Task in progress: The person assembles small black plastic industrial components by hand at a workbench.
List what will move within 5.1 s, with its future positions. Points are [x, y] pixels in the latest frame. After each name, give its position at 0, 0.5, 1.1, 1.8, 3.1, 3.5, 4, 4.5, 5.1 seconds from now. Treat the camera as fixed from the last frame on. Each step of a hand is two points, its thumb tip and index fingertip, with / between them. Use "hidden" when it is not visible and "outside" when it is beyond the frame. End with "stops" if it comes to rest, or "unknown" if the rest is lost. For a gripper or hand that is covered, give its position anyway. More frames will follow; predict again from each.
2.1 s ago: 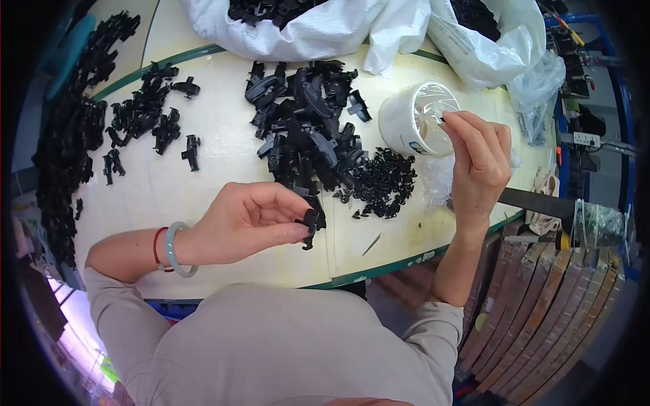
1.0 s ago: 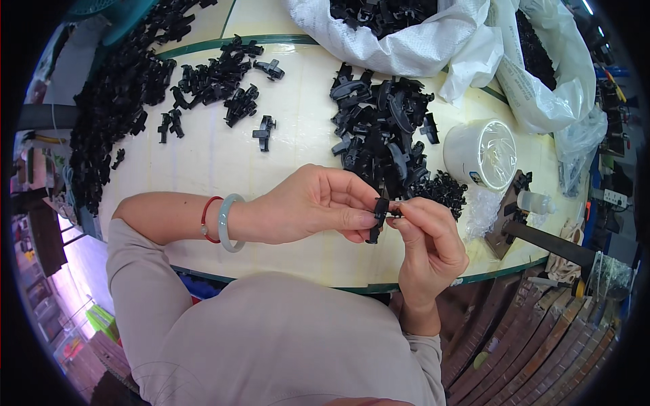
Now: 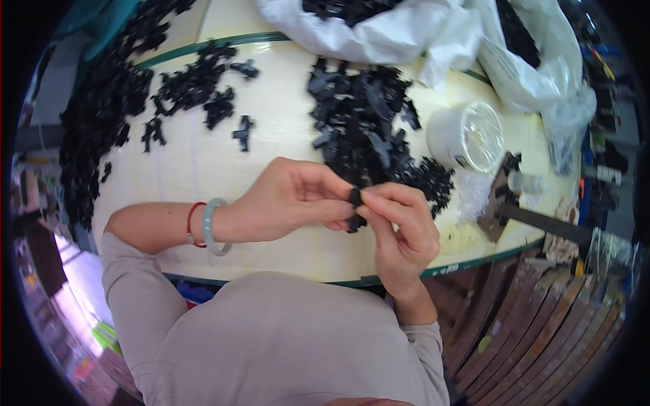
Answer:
black plastic clip: [354, 208] [246, 150] [250, 142] stops
black plastic clip: hidden hidden hidden [328, 202] [334, 215] [336, 211] [335, 199] [342, 207] [343, 204]
small black plastic cap: hidden hidden hidden hidden [451, 221] [465, 202] [481, 133] [454, 183] [372, 229]
left hand: [343, 213]/[355, 202] [235, 153]/[240, 138] [315, 194]/[313, 171] [324, 219]/[333, 196] [323, 230]/[346, 205] [326, 224]/[351, 195] [328, 199]/[349, 183] [336, 210]/[360, 194] [336, 208]/[357, 180]
right hand: [365, 204]/[372, 190] [426, 205]/[430, 191] [429, 201]/[436, 190] [439, 204]/[443, 191] [453, 232]/[456, 215] [461, 211]/[470, 197] [488, 144]/[490, 134] [448, 191]/[458, 179] [365, 235]/[374, 224]

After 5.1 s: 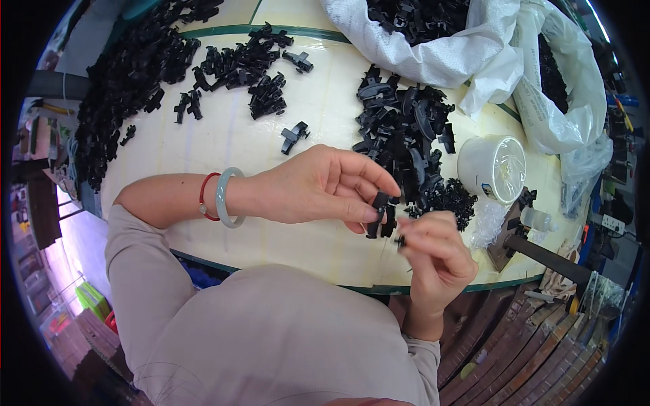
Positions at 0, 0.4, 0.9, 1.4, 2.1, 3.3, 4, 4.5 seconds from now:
black plastic clip: [377, 213] [379, 218] [379, 219] [353, 201] hidden hidden hidden hidden
black plastic clip: hidden hidden hidden hidden hidden [354, 163] [357, 176] [363, 178]
small black plastic cap: [401, 242] [394, 216] [390, 213] hidden hidden hidden hidden hidden
small black plastic cap: hidden hidden hidden hidden hidden [470, 233] [486, 228] [505, 169]
left hand: [371, 216]/[392, 192] [371, 218]/[384, 207] [371, 219]/[384, 208] [336, 203]/[354, 185] [345, 174]/[354, 152] [356, 162]/[376, 155] [353, 185]/[377, 163] [355, 179]/[374, 165]
right hand: [392, 246]/[405, 237] [397, 223]/[408, 212] [392, 223]/[401, 211] [436, 225]/[457, 208] [435, 233]/[442, 228] [472, 240]/[475, 218] [489, 236]/[493, 217] [507, 181]/[515, 171]

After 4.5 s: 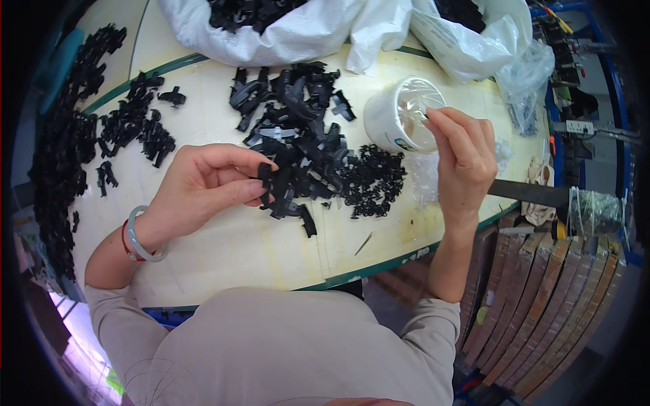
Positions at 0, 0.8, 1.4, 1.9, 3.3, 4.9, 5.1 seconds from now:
black plastic clip: [265, 184] [288, 203] [288, 202] [276, 201] [191, 153] stops
small black plastic cap: [425, 116] [318, 193] [308, 192] hidden hidden hidden hidden
small black plastic cap: hidden hidden hidden hidden [370, 172] [449, 139] [426, 116]
left hand: [254, 189]/[270, 168] [283, 206]/[295, 187] [282, 204]/[294, 185] [266, 209]/[274, 194] [239, 183]/[229, 179] [239, 177]/[253, 149] [240, 179]/[254, 149]
right hand: [433, 127]/[436, 114] [324, 198]/[318, 183] [314, 198]/[310, 181] [288, 209]/[290, 185] [379, 182]/[382, 168] [452, 147]/[457, 135] [438, 125]/[437, 114]

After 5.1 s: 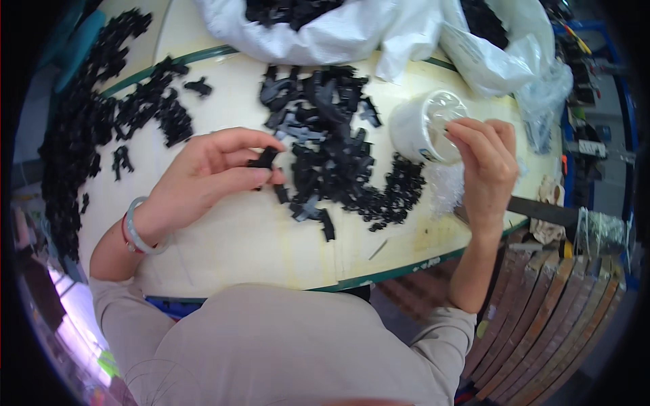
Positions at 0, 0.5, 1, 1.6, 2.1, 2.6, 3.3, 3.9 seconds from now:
black plastic clip: [213, 145] [213, 145] [213, 145] [213, 145] [203, 140] [192, 134] stops
black plastic clip: [264, 162] [294, 201] [304, 211] [294, 212] [223, 150] [219, 147] [214, 142] [214, 142]
small black plastic cap: [447, 128] [339, 205] [321, 203] hidden hidden hidden hidden hidden
small black plastic cap: hidden hidden hidden hidden hidden hidden [433, 207] [446, 200]
left hand: [262, 176]/[278, 147] [287, 204]/[310, 182] [293, 208]/[311, 192] [282, 212]/[298, 193] [215, 156]/[220, 133] [239, 170]/[242, 148] [285, 195]/[287, 166] [279, 192]/[283, 168]
right hand: [458, 138]/[458, 127] [340, 217]/[342, 201] [324, 213]/[324, 200] [309, 216]/[310, 204] [410, 204]/[417, 188] [377, 223]/[380, 217] [435, 211]/[432, 205] [451, 207]/[452, 193]

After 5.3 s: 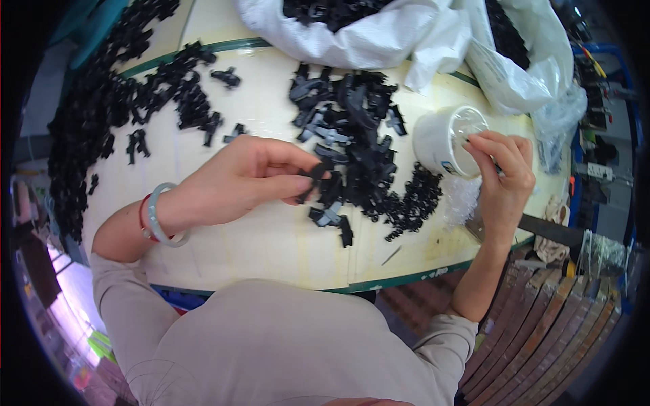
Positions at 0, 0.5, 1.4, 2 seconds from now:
black plastic clip: [313, 181] [331, 207] [335, 207] [275, 169]
small black plastic cap: [467, 141] [362, 204] [348, 202] hidden
left hand: [302, 184]/[322, 172] [326, 210]/[346, 185] [325, 209]/[342, 190] [260, 170]/[271, 149]
right hand: [473, 150]/[477, 139] [360, 218]/[367, 202] [348, 213]/[353, 201] [412, 233]/[432, 212]

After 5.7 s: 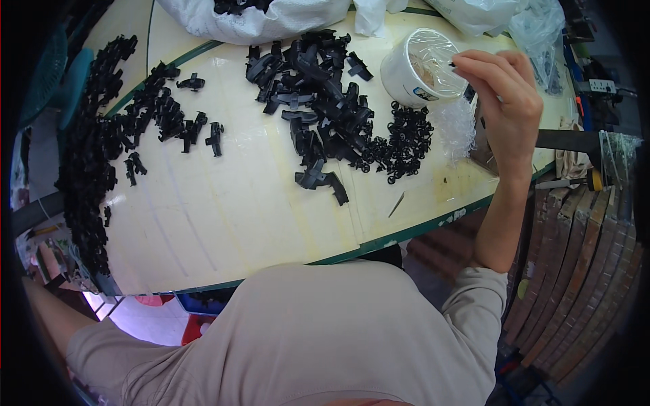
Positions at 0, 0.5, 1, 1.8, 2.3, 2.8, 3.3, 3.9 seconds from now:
black plastic clip: [312, 175] [312, 175] [312, 175] [309, 175] [286, 167] [294, 181] [304, 163] [318, 172]
small black plastic cap: [452, 65] [429, 145] [385, 177] [382, 178] [442, 67] [451, 79] [364, 151] [326, 160]
right hand: [464, 77]/[462, 65] [436, 153]/[436, 138] [392, 186]/[399, 175] [379, 188]/[387, 173] [454, 81]/[453, 66] [456, 91]/[458, 74] [373, 158]/[375, 141] [336, 166]/[332, 153]

